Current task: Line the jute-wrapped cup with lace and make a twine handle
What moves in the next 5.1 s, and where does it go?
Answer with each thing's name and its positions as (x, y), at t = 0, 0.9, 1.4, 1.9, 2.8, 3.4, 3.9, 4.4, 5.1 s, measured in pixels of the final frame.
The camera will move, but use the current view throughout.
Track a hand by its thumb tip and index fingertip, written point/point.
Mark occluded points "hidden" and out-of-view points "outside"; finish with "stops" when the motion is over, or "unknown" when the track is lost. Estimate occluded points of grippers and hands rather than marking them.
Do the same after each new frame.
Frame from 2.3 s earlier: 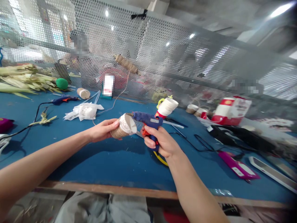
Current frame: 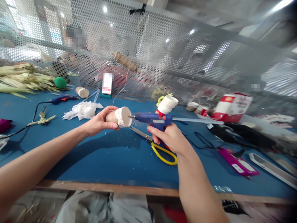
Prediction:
jute-wrapped paper cup with white lace: (119, 117) (119, 114) (118, 114) (118, 113) (118, 111) (119, 111) (118, 110) (116, 115) (117, 113)
blue hot glue gun with long glue stick: (155, 120) (154, 120) (153, 120) (147, 122) (153, 120) (152, 116) (153, 117) (156, 117) (152, 120)
left hand: (118, 126)/(119, 111) (115, 115)/(118, 104) (116, 119)/(115, 106) (116, 117)/(113, 107) (115, 118)/(115, 104) (112, 115)/(117, 106) (113, 115)/(116, 106) (118, 124)/(115, 113) (120, 121)/(115, 112)
right hand: (148, 127)/(154, 138) (146, 128)/(149, 134) (145, 127)/(147, 133) (141, 129)/(144, 135) (146, 127)/(147, 133) (146, 122)/(145, 130) (147, 123)/(146, 129) (148, 119)/(151, 121) (150, 118)/(155, 122)

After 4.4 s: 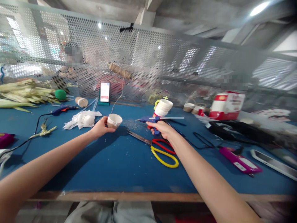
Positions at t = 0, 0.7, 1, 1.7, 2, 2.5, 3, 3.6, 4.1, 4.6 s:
jute-wrapped paper cup with white lace: (114, 122) (115, 119) (116, 119) (114, 118) (115, 118) (117, 119) (117, 123) (119, 128) (119, 127) (118, 125)
blue hot glue gun with long glue stick: (152, 121) (149, 124) (149, 124) (148, 125) (148, 125) (148, 125) (148, 125) (148, 125) (148, 125) (148, 120)
left hand: (116, 131)/(113, 120) (118, 127)/(114, 119) (119, 126)/(114, 120) (121, 122)/(118, 117) (123, 122)/(122, 119) (124, 124)/(124, 120) (122, 120)/(123, 120) (125, 126)/(126, 124) (126, 129)/(119, 122) (124, 126)/(117, 121)
right hand: (145, 123)/(148, 125) (147, 123)/(153, 126) (130, 116)/(131, 116) (119, 111)/(117, 116) (118, 113)/(118, 115) (120, 117)/(120, 116) (129, 122)/(130, 122) (130, 124)/(129, 127) (127, 125)/(128, 127) (130, 122)/(130, 125)

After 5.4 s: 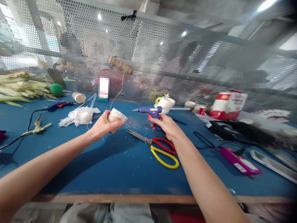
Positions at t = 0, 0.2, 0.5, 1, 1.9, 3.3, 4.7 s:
jute-wrapped paper cup with white lace: (116, 119) (115, 117) (112, 115) (113, 115) (113, 116) (113, 117) (116, 123)
blue hot glue gun with long glue stick: (151, 112) (156, 113) (141, 126) (138, 126) (138, 127) (140, 126) (148, 122)
left hand: (125, 121)/(117, 116) (122, 121)/(113, 114) (119, 119)/(109, 112) (120, 120)/(110, 111) (120, 121)/(109, 111) (121, 121)/(112, 115) (120, 117)/(119, 120)
right hand: (150, 119)/(151, 119) (148, 121)/(146, 123) (137, 133)/(138, 137) (137, 132)/(138, 132) (137, 133)/(137, 132) (138, 132)/(139, 134) (139, 130)/(137, 131)

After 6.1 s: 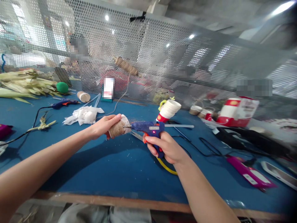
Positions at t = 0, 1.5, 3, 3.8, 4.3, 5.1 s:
jute-wrapped paper cup with white lace: (119, 126) (116, 120) (117, 116) (119, 120) stops
blue hot glue gun with long glue stick: (149, 128) (158, 119) (161, 130) stops
thin handle wire: hidden hidden hidden (140, 110) (137, 130) (131, 140)
left hand: (123, 115)/(123, 124) (119, 122)/(121, 120) (120, 124)/(114, 110) (115, 105)/(121, 106) (129, 119)/(131, 121) (132, 131)/(130, 136)
right hand: (144, 137)/(145, 141) (154, 122)/(155, 127) (145, 86)/(142, 86) (174, 107)/(175, 107) (149, 111)/(146, 110) (130, 124)/(131, 125)

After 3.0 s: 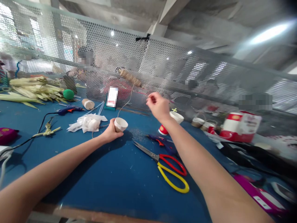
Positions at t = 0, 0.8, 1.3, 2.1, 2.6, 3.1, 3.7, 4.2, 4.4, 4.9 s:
jute-wrapped paper cup with white lace: (120, 126) (124, 131) stops
thin handle wire: hidden (146, 123) (143, 142) (136, 153) (135, 155) (141, 161) (138, 157) (138, 161) (137, 161) (136, 157)
left hand: (123, 133)/(118, 120) (123, 117)/(128, 119) (136, 132)/(137, 134) (137, 143)/(135, 148) (140, 136)/(136, 134) (143, 137)/(141, 136) (136, 133)/(132, 132) (137, 132)/(134, 131) stops
right hand: (149, 99)/(147, 98) (178, 122)/(179, 121) (155, 125)/(151, 123) (136, 137)/(136, 137) (134, 140)/(132, 144) (136, 141)/(133, 143) (135, 148)/(130, 145) (138, 143)/(130, 146) (136, 144)/(131, 147) (135, 144)/(131, 148)

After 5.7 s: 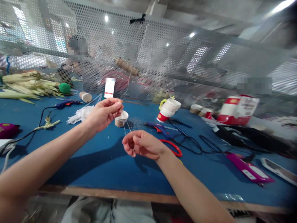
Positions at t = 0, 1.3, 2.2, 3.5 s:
thin handle wire: (126, 126) (125, 123) (123, 121) (122, 112)
left hand: (123, 103)/(120, 103) (119, 101)/(117, 102) (114, 96)/(113, 96) (110, 91)/(107, 92)
right hand: (134, 137)/(124, 142) (129, 137)/(128, 143) (131, 137)/(129, 144) (133, 123)/(133, 134)

